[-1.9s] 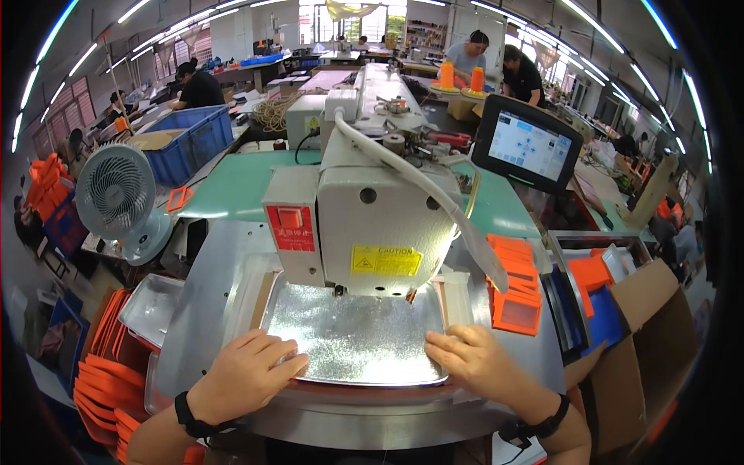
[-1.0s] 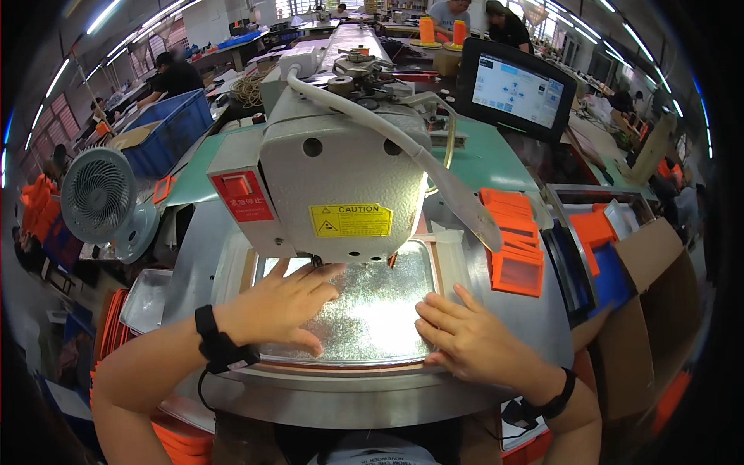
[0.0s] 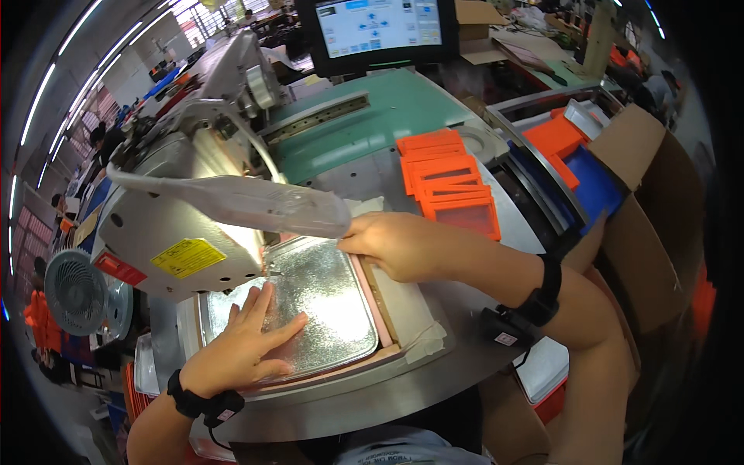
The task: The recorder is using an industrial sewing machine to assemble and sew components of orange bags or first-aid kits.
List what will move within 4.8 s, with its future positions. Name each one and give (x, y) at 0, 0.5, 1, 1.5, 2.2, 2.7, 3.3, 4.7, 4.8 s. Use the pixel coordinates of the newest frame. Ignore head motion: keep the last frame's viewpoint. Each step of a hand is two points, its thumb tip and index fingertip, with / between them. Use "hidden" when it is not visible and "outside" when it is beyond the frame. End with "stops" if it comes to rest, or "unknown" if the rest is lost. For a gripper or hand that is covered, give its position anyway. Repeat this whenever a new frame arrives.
silver-lined orange bag panel: (291, 308) (289, 306) (293, 312) (292, 322) (292, 318) (278, 323) (264, 303) (296, 286) (297, 286)
right hand: (371, 259)/(347, 248) (379, 323)/(375, 275) (398, 320)/(380, 259) (399, 330)/(365, 247) (400, 328)/(366, 248) (374, 341)/(348, 263) (348, 317)/(340, 258) (376, 263)/(353, 218) (372, 262)/(345, 217)

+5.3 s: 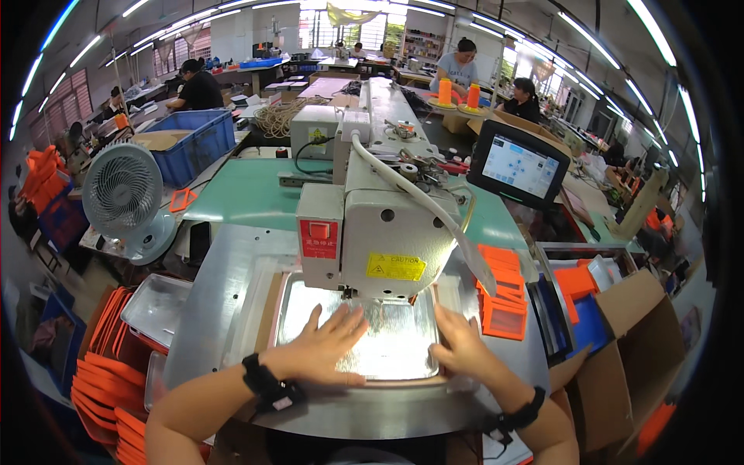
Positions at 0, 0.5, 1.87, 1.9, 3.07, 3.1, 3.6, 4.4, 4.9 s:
silver-lined orange bag panel: (358, 331) (350, 333) (183, 333) (191, 327) (267, 286) (258, 286) (53, 336) (168, 396) (162, 389)
left hand: (358, 376)/(360, 318) (269, 314)/(267, 286) (166, 391)/(167, 366) (172, 385)/(173, 359) (226, 338)/(226, 315) (223, 337)/(220, 315) (79, 376)/(64, 367) (155, 401)/(126, 384) (148, 384)/(143, 377)
right hand: (429, 342)/(434, 303) (426, 347)/(429, 321) (390, 340)/(388, 333) (398, 332)/(397, 326) (416, 282)/(415, 286) (414, 288)/(416, 293) (412, 340)/(400, 328) (400, 353)/(388, 345) (401, 392)/(379, 378)

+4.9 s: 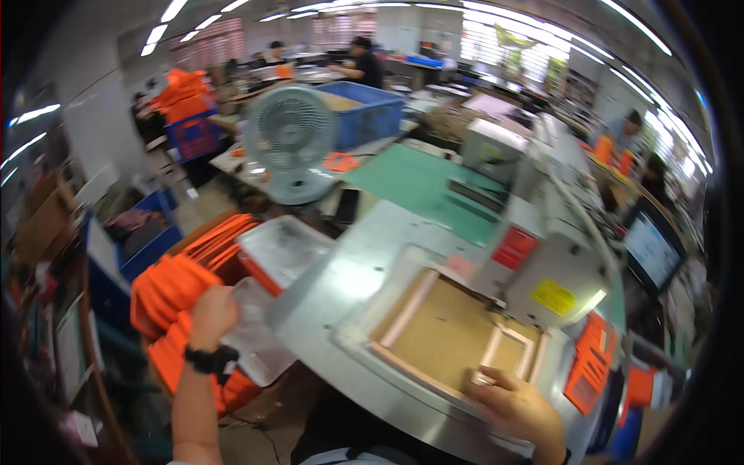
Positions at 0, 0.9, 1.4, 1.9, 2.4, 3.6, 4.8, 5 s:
orange-framed clear window pocket: (585, 387) (585, 387) (585, 387) (583, 387) (582, 393) (502, 362) stops
left hand: (238, 308)/(235, 300) (417, 317)/(445, 285) (408, 312)/(432, 292) (424, 349)/(448, 324) (441, 357)/(465, 333) (465, 391)/(491, 366) (465, 386)/(496, 362) (449, 385)/(485, 377)
right hand: (480, 414)/(472, 393) outside outside (575, 409)/(594, 384) (592, 402)/(601, 394) (504, 385)/(520, 353) (504, 380)/(518, 345) (498, 396)/(516, 358)

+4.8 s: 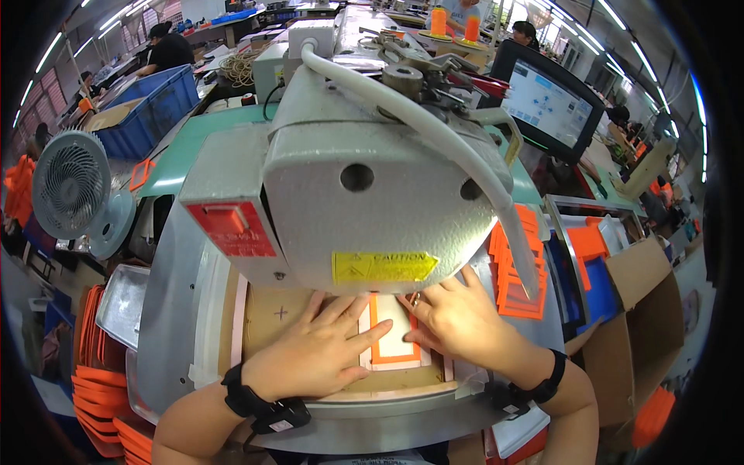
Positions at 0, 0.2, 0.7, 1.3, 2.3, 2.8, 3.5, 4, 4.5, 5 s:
stack of orange-framed window pockets: (582, 272) (582, 272) (582, 272) (582, 272) (570, 275) (572, 282) (612, 289) (571, 355) (533, 319) (531, 305)
left hand: (364, 370)/(387, 328) (343, 380)/(381, 354) (347, 375)/(380, 355) (347, 374)/(378, 355) (321, 420)/(289, 376) unknown
right hand: (412, 338)/(406, 291) (414, 358)/(413, 306) (402, 352)/(403, 297) (395, 347)/(401, 296) (563, 289)/(581, 269) (567, 294)/(583, 278) (610, 308)/(610, 274) (547, 392)/(558, 324) (539, 335)/(524, 283) (530, 344)/(548, 300)

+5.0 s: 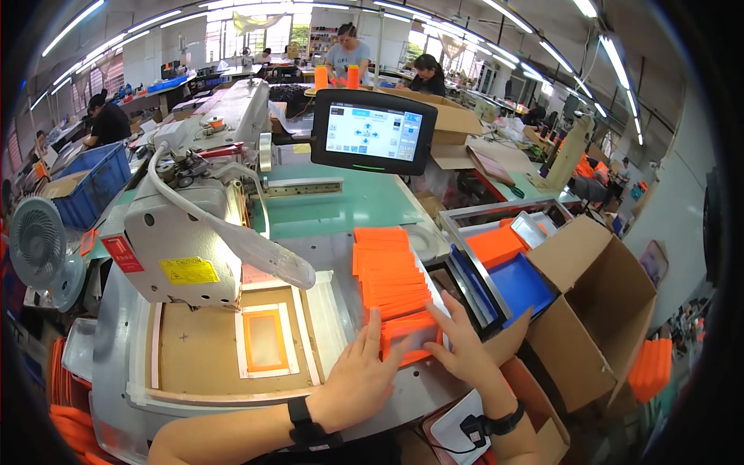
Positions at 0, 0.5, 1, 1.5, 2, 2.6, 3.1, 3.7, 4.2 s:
silver-lined orange bag panel: (463, 428) (463, 428) (463, 428) (463, 428) (463, 428) (470, 418) (525, 403) outside (204, 364)
stack of orange-framed window pockets: (399, 309) (407, 330) (408, 327) (399, 312) (396, 326) (398, 315) stops
left hand: (388, 381)/(411, 334) (388, 411)/(413, 368) (402, 414)/(409, 370) (395, 394)/(398, 345) (391, 409)/(399, 362) (346, 449)/(382, 406) (343, 453)/(378, 413) outside (159, 388)/(156, 376)
right hand: (425, 348)/(428, 303) (428, 356)/(442, 310) (433, 367)/(448, 342) (421, 342)/(435, 320) (428, 356)/(439, 326) (483, 430)/(491, 434) (528, 428)/(532, 418) (389, 441)/(367, 408) (318, 394)/(314, 375)

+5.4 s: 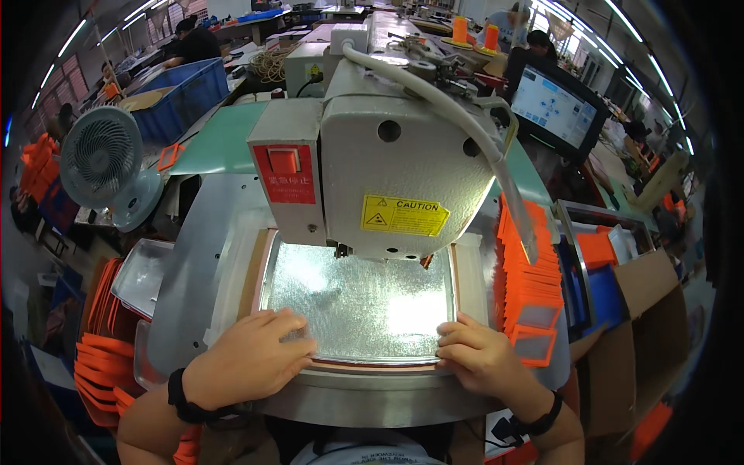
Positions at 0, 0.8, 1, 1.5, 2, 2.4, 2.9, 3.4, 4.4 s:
silver-lined orange bag panel: (358, 302) (360, 296) (359, 295) (375, 295) (366, 293) (357, 304) (354, 307) (352, 305) (322, 282)
left hand: (301, 364)/(316, 342) (336, 346)/(369, 291) (352, 355)/(386, 308) (341, 357)/(369, 306) (355, 356)/(382, 315) (359, 356)/(392, 319) (353, 361)/(391, 320) (354, 361)/(394, 313) (318, 331)/(355, 291)
right hand: (439, 363)/(444, 352) (434, 365)/(442, 357) (436, 365)/(439, 356) (451, 294)/(440, 284) (441, 328)/(448, 295) (449, 342)/(449, 277) (446, 345)/(449, 280) (449, 346)/(450, 280) (413, 329)/(430, 295)

